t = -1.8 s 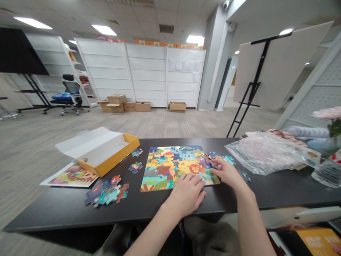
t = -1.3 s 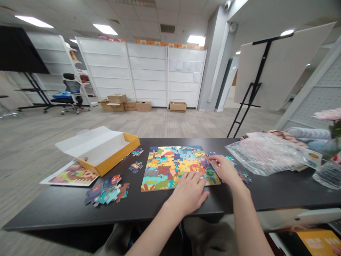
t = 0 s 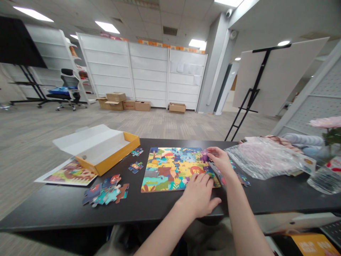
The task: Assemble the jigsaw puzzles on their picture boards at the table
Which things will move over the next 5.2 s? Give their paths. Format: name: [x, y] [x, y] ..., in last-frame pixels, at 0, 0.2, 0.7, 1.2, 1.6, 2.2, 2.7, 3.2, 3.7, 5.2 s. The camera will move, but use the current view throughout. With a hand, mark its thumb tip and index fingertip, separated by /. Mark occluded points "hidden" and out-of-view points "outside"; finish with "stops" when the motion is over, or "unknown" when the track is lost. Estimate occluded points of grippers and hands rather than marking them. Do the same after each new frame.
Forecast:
purple jigsaw piece: [205, 157] [205, 161] [206, 162] [206, 162] [205, 163] stops
red and blue jigsaw piece: [223, 181] [223, 181] [223, 181] [223, 181] [223, 181] [223, 181] [223, 181] [228, 179] [196, 169] [150, 174]
left hand: [223, 201]/[214, 185] [223, 200]/[214, 184] [223, 200]/[214, 184] [222, 200]/[215, 183] [222, 200]/[214, 184] [220, 197]/[214, 183] [220, 197]/[216, 181] [218, 196]/[217, 182] [196, 175]/[200, 168] [150, 177]/[154, 173]
right hand: [207, 154]/[206, 151] [209, 158]/[206, 155] [211, 161]/[204, 157] [211, 161]/[204, 158] [210, 162]/[203, 159] [208, 165]/[203, 164] [235, 175]/[235, 172] [229, 181]/[232, 178] [200, 167]/[202, 166] [175, 172]/[174, 176]

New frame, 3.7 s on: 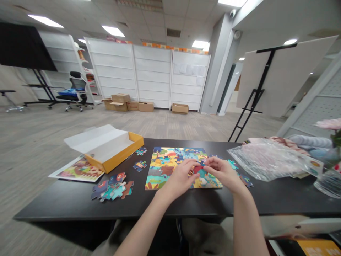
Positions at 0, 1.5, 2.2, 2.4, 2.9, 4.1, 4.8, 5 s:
red and blue jigsaw piece: [198, 169] [154, 172] stops
left hand: [198, 174]/[202, 167] [153, 175]/[157, 171] [151, 171]/[156, 167] [141, 167]/[147, 164] [152, 174]/[156, 170] [150, 174]/[154, 171] [117, 181]/[122, 173] [120, 179]/[123, 171]
right hand: [202, 167]/[204, 165] [178, 171]/[176, 175] [176, 170]/[174, 175] [176, 171]/[174, 174] [185, 170]/[182, 171] [177, 175]/[175, 177] [180, 169]/[179, 171] [181, 169]/[179, 171]

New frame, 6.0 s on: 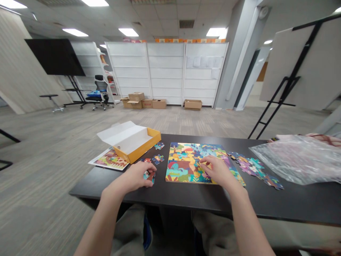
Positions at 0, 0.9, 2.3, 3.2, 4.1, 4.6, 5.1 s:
brown jigsaw piece: [151, 176] [186, 161] [205, 159] [201, 159] [186, 150] [183, 152] [183, 153]
teal patterned jigsaw piece: hidden hidden [181, 153] [155, 159] stops
left hand: [150, 182]/[155, 175] [188, 152]/[187, 153] [180, 156]/[182, 151] [151, 160]/[152, 157] [182, 151]/[184, 151] [178, 149]/[180, 149] [178, 153]/[181, 149]
right hand: [201, 164]/[199, 164] [198, 159]/[195, 163] [209, 157]/[206, 153] [205, 157]/[206, 155] [190, 148]/[192, 147] [188, 151]/[186, 149] [187, 153]/[186, 152]

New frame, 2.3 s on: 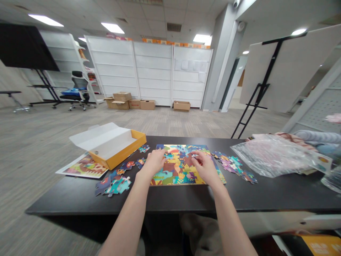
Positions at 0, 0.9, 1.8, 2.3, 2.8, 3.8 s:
brown jigsaw piece: [189, 160] [185, 160] [171, 152] [167, 154] [168, 156] [174, 154]
teal patterned jigsaw piece: [166, 156] [138, 163] [134, 164] stops
left hand: [165, 159]/[167, 153] [134, 165]/[135, 162] [167, 154]/[169, 153] [162, 152]/[165, 152] [163, 155]/[166, 151] [171, 155]/[170, 151]
right hand: [192, 159]/[190, 155] [189, 158]/[190, 156] [175, 150]/[177, 149] [172, 153]/[171, 151] [172, 156]/[171, 154] [177, 157]/[174, 152]

